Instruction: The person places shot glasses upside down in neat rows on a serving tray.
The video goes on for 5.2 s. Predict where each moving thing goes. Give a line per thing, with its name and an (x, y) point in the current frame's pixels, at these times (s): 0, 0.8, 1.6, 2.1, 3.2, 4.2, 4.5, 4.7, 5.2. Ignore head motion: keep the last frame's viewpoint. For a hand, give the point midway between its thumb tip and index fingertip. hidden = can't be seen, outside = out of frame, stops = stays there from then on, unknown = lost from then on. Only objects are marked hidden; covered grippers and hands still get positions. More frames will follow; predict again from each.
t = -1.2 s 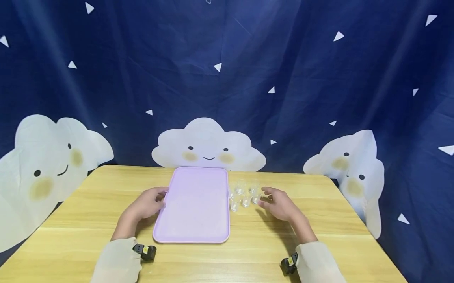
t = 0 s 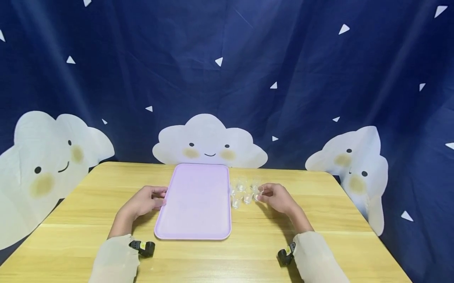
clear shot glass: (258, 194) (259, 192) (253, 174) (231, 169) (197, 178) (191, 183) (190, 183) (190, 183) (188, 185)
right hand: (257, 195) (259, 193) (250, 175) (228, 171) (192, 179) (186, 184) (185, 183) (185, 183) (184, 188)

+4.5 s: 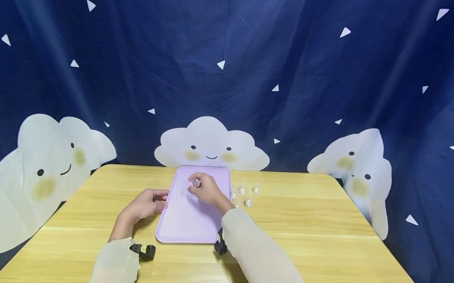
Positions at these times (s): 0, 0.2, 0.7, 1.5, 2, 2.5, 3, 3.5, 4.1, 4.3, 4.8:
right hand: (187, 186) (187, 186) (186, 190) (183, 189) (183, 190) (184, 187) (189, 179) (200, 171) (219, 166) (226, 166) (246, 170)

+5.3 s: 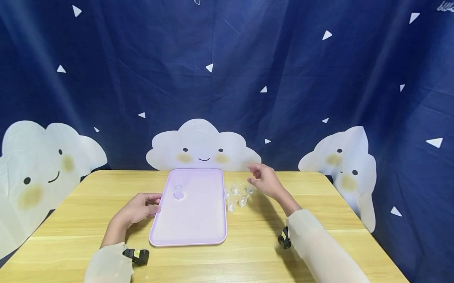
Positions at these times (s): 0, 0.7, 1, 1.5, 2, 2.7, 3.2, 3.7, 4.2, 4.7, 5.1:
clear shot glass: (250, 188) (250, 188) (250, 188) (250, 188) (251, 188) (252, 179) (242, 174) (224, 173) (212, 177) (206, 180) (202, 183)
right hand: (247, 174) (250, 182) (250, 185) (249, 189) (249, 189) (250, 179) (239, 176) (221, 177) (207, 179) (202, 182) (199, 185)

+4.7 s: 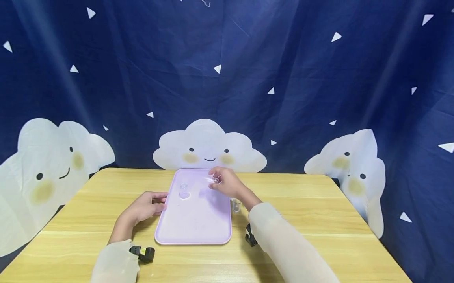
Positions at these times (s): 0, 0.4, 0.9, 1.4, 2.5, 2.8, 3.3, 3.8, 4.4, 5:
clear shot glass: (211, 180) (208, 183) (206, 187) (204, 189) stops
right hand: (207, 182) (204, 185) (203, 188) (200, 189) (200, 191) (201, 187) (214, 176) (232, 177) (249, 190) (247, 201)

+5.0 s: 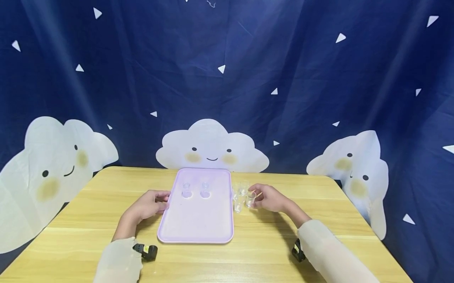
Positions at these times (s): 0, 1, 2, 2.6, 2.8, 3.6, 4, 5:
clear shot glass: (250, 200) (250, 200) (250, 191) (244, 184) (241, 183) (231, 179) (229, 180) (223, 181)
right hand: (249, 201) (249, 203) (249, 193) (241, 186) (238, 184) (229, 182) (227, 181) (220, 182)

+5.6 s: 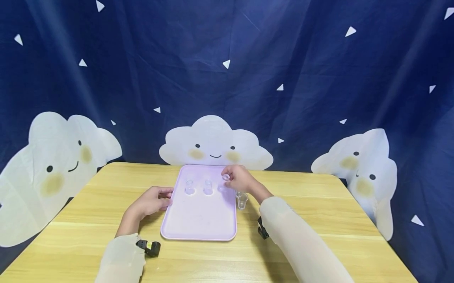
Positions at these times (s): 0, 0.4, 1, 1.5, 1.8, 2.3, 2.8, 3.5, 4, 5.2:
right hand: (222, 181) (223, 184) (224, 185) (223, 186) (224, 186) (227, 179) (241, 178) (247, 183) (247, 188) (249, 187)

